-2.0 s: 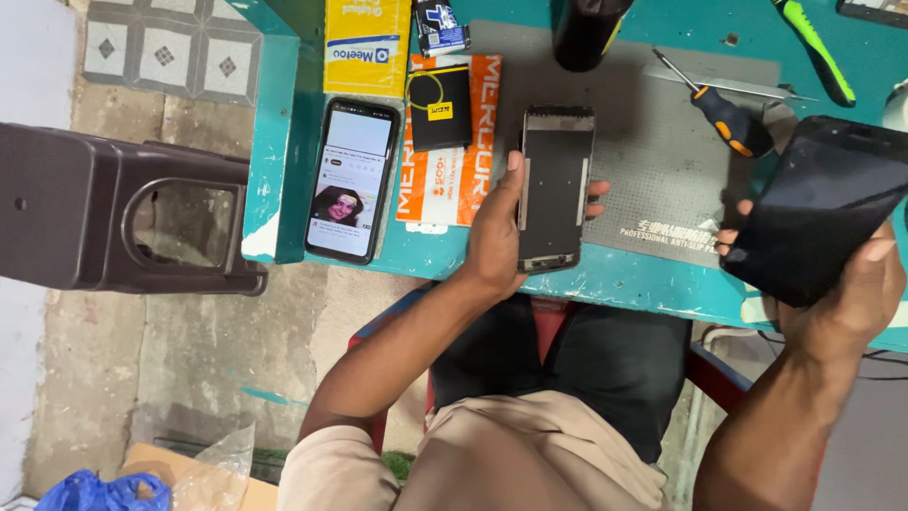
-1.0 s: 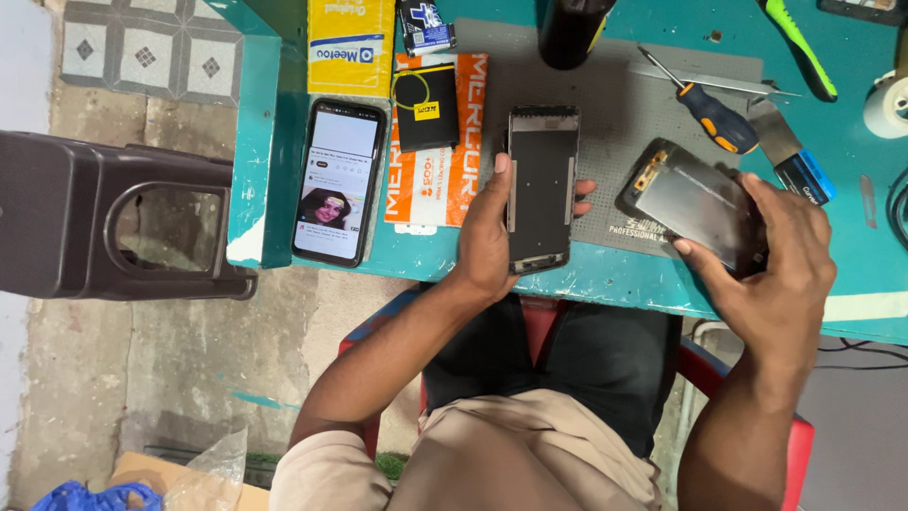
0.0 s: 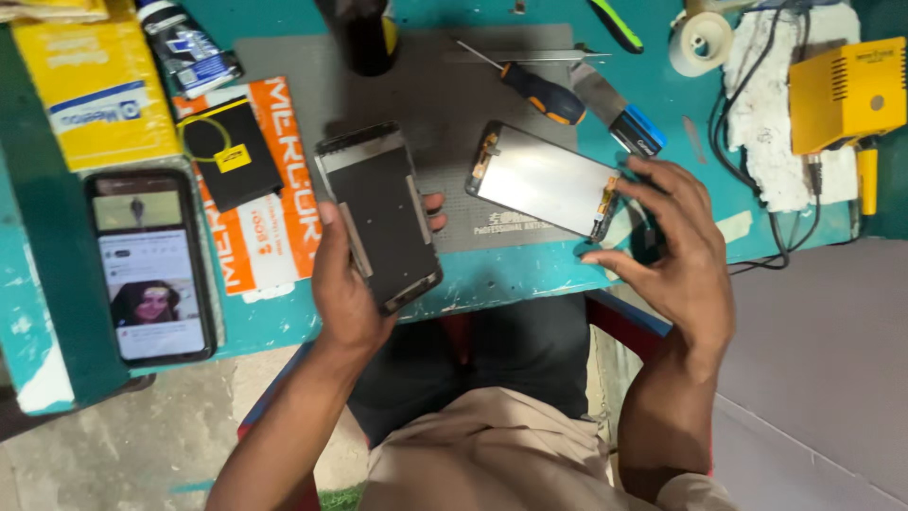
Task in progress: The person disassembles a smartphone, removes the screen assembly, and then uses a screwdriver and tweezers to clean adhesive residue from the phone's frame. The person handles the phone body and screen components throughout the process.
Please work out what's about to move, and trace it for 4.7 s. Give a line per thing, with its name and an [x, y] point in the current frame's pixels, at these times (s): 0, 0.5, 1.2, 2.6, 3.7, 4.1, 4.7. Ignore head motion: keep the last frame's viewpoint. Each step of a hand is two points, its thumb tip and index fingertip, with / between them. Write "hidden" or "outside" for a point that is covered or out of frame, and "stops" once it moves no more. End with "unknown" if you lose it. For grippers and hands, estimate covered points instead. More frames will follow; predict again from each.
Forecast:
phone body frame without screen: [379, 217] [373, 207] [381, 210] [380, 215] [410, 229] [414, 239] [422, 248]
black phone screen assembly: [545, 180] [540, 174] [546, 174] [710, 167] [694, 147] [694, 140] [668, 142]
left hand: [319, 206]/[409, 185] [313, 197]/[398, 176] [318, 198]/[411, 181] [319, 201]/[409, 183] [336, 206]/[445, 186] [337, 214]/[449, 195] [347, 228]/[458, 196]
right hand: [581, 261]/[618, 182] [581, 241]/[593, 222] [568, 253]/[610, 190] [792, 249]/[742, 202] [730, 208]/[709, 225] [721, 199]/[707, 228] [558, 217]/[580, 194]

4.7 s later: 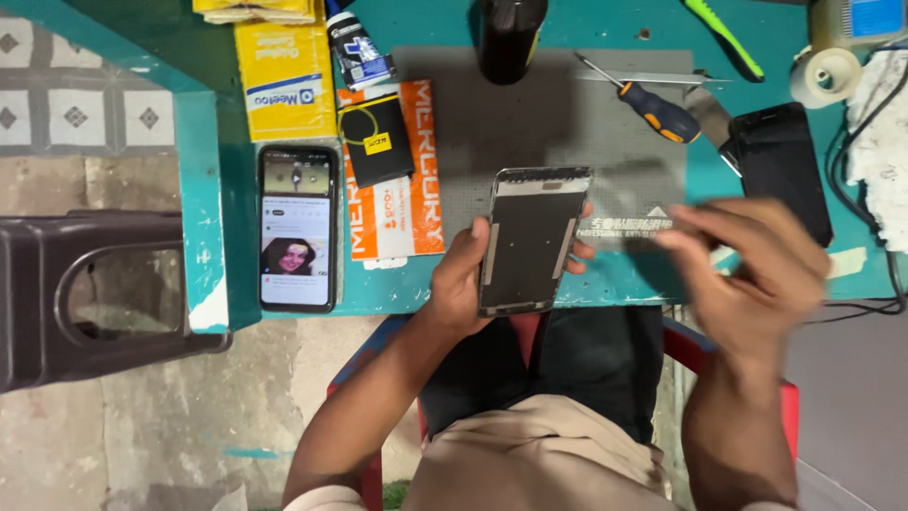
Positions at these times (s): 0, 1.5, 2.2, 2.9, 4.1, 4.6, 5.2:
phone body frame without screen: [533, 241] [545, 256] [542, 254] [507, 217] [544, 172] [564, 189] [624, 202]
left hand: [474, 214]/[570, 200] [486, 225]/[582, 228] [481, 225]/[572, 219] [448, 193]/[531, 167] [509, 211]/[513, 181] [539, 235]/[540, 205] [508, 239]/[562, 234]
right hand: [661, 231]/[689, 210] [616, 198]/[617, 172] [605, 184]/[602, 161] [603, 214]/[608, 186] [598, 252]/[586, 254] [641, 239]/[627, 228] [738, 172]/[712, 165]

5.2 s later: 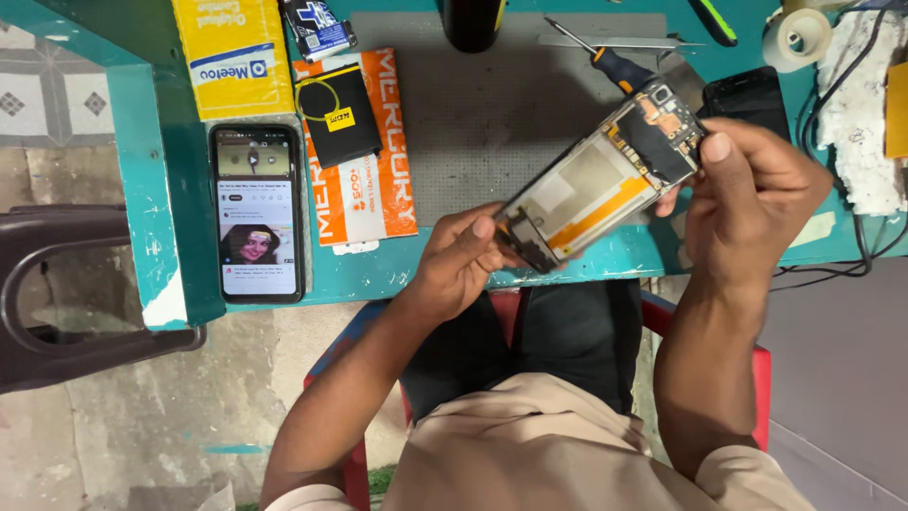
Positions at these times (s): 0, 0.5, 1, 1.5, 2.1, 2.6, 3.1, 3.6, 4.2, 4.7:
phone body frame without screen: [602, 176] [526, 153] [505, 184] [521, 290] [530, 289] [541, 284] [542, 280] [523, 285] [490, 246] [459, 184]
left hand: [483, 219]/[539, 211] [490, 223]/[523, 207] [498, 223]/[511, 223] [531, 274]/[537, 254] [526, 278]/[538, 265] [530, 286]/[541, 269] [530, 286]/[539, 271] [522, 257]/[534, 237] [554, 305]/[503, 164] [496, 255]/[501, 142]
right hand: [717, 140]/[690, 134] [652, 145]/[657, 99] [572, 227]/[605, 190] [606, 227]/[621, 244] [609, 225]/[625, 242] [611, 225]/[633, 238] [597, 235]/[629, 235] [592, 230]/[619, 232] [577, 228]/[606, 227] [722, 243]/[738, 247]

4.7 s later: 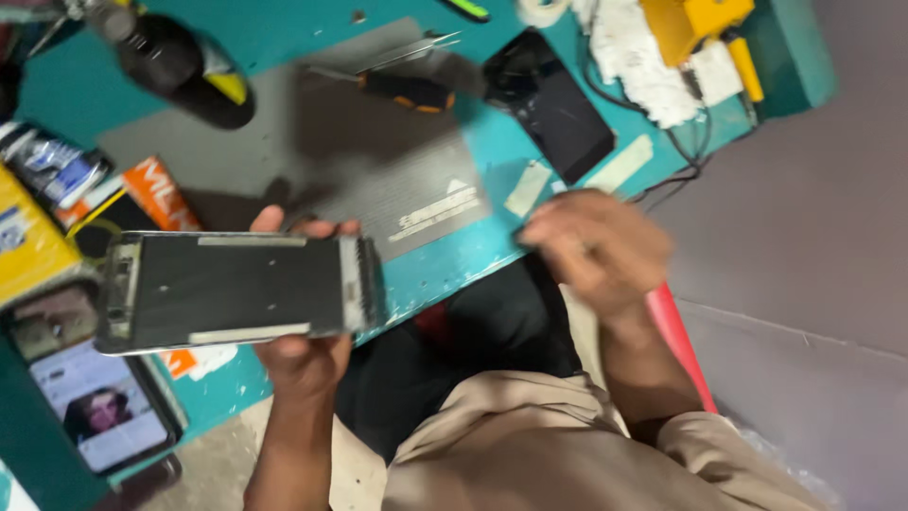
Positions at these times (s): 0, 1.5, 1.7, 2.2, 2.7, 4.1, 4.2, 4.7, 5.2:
phone body frame without screen: [238, 291] [264, 267] [291, 270] [262, 281] [280, 300] [336, 238] [335, 238] [355, 197] [458, 180]
left hand: [299, 347]/[282, 218] [244, 342]/[281, 206] [251, 350]/[343, 213] [212, 357]/[319, 236] [200, 344]/[311, 254] [315, 301]/[353, 254] [314, 300]/[357, 258] [299, 250]/[383, 251] [435, 285]/[431, 240]
right hand: [532, 217]/[547, 214] [755, 36]/[770, 36] [668, 100]/[684, 97] [553, 316]/[563, 306] [581, 425]/[586, 401] [438, 287]/[459, 294] [437, 287]/[457, 295] [446, 284]/[454, 292] [445, 290]/[449, 289]

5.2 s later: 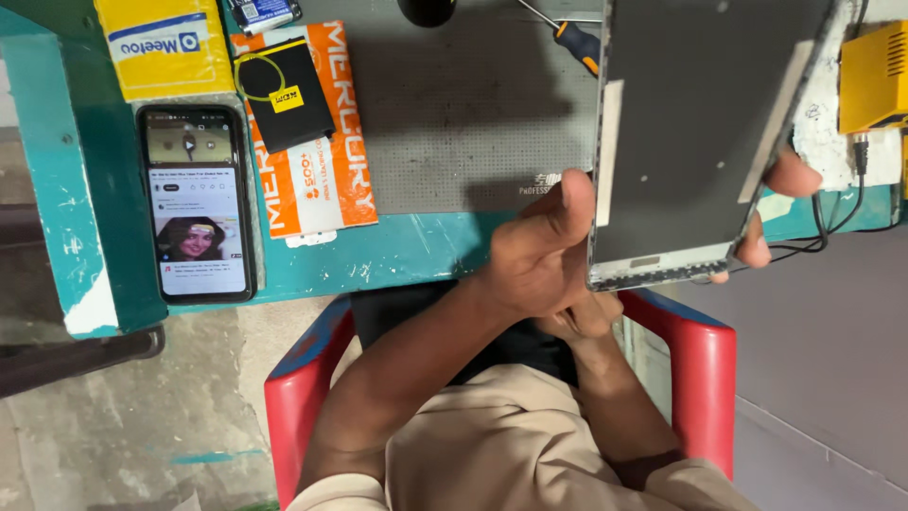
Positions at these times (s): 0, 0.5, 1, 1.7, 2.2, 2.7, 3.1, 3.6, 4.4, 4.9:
phone body frame without screen: [695, 142] [786, 155] [738, 142] [713, 146] [564, 133] [489, 195] [484, 191] [431, 122] [459, 103] [459, 104]
black phone screen assembly: [722, 125] [722, 125] [722, 125] [722, 125] [722, 125] [722, 125] [722, 125] [725, 121] [895, 125] [731, 117]
left hand: [606, 234]/[632, 190] [619, 198]/[686, 249] [614, 194]/[696, 225] [632, 244]/[663, 233] [499, 257]/[525, 63] [502, 265]/[455, 132] [512, 252]/[464, 123] [442, 170]/[411, 99] [463, 148]/[455, 124] [429, 143]/[435, 144]
right hand: [544, 259]/[551, 259] [539, 257]/[546, 255] [536, 260]/[543, 254] [531, 271]/[537, 261] [532, 275]/[538, 273] [538, 273]/[539, 273] [602, 242]/[609, 202] [702, 197]/[841, 146] outside [806, 216]/[773, 168]

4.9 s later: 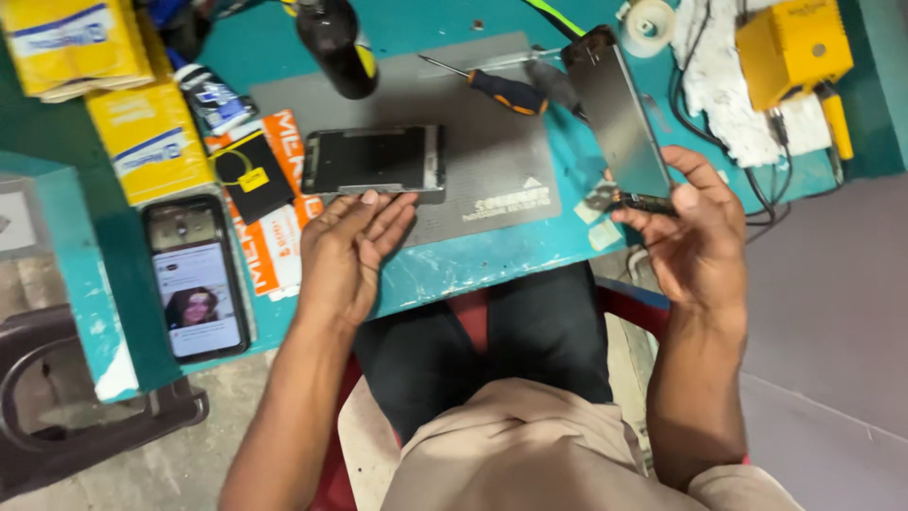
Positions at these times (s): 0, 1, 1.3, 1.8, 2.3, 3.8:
phone body frame without screen: [375, 160] [336, 168] [331, 171] [397, 151] [413, 159] [413, 159]
black phone screen assembly: [620, 121] [230, 246] [233, 223] [257, 180] [284, 194] [284, 194]
small thin metal blade: [654, 119] [654, 119] [654, 119] [654, 119] [649, 125] [671, 169]
left hand: [369, 195]/[376, 194] [233, 269]/[245, 245] [221, 240]/[227, 219] [265, 196]/[218, 197] [416, 220]/[396, 194] [569, 260]/[572, 243]
right hand: [686, 190]/[661, 156] [339, 297]/[349, 222] [348, 217]/[337, 118] [402, 199]/[447, 123] [648, 164]/[657, 144] [667, 203]/[675, 185]

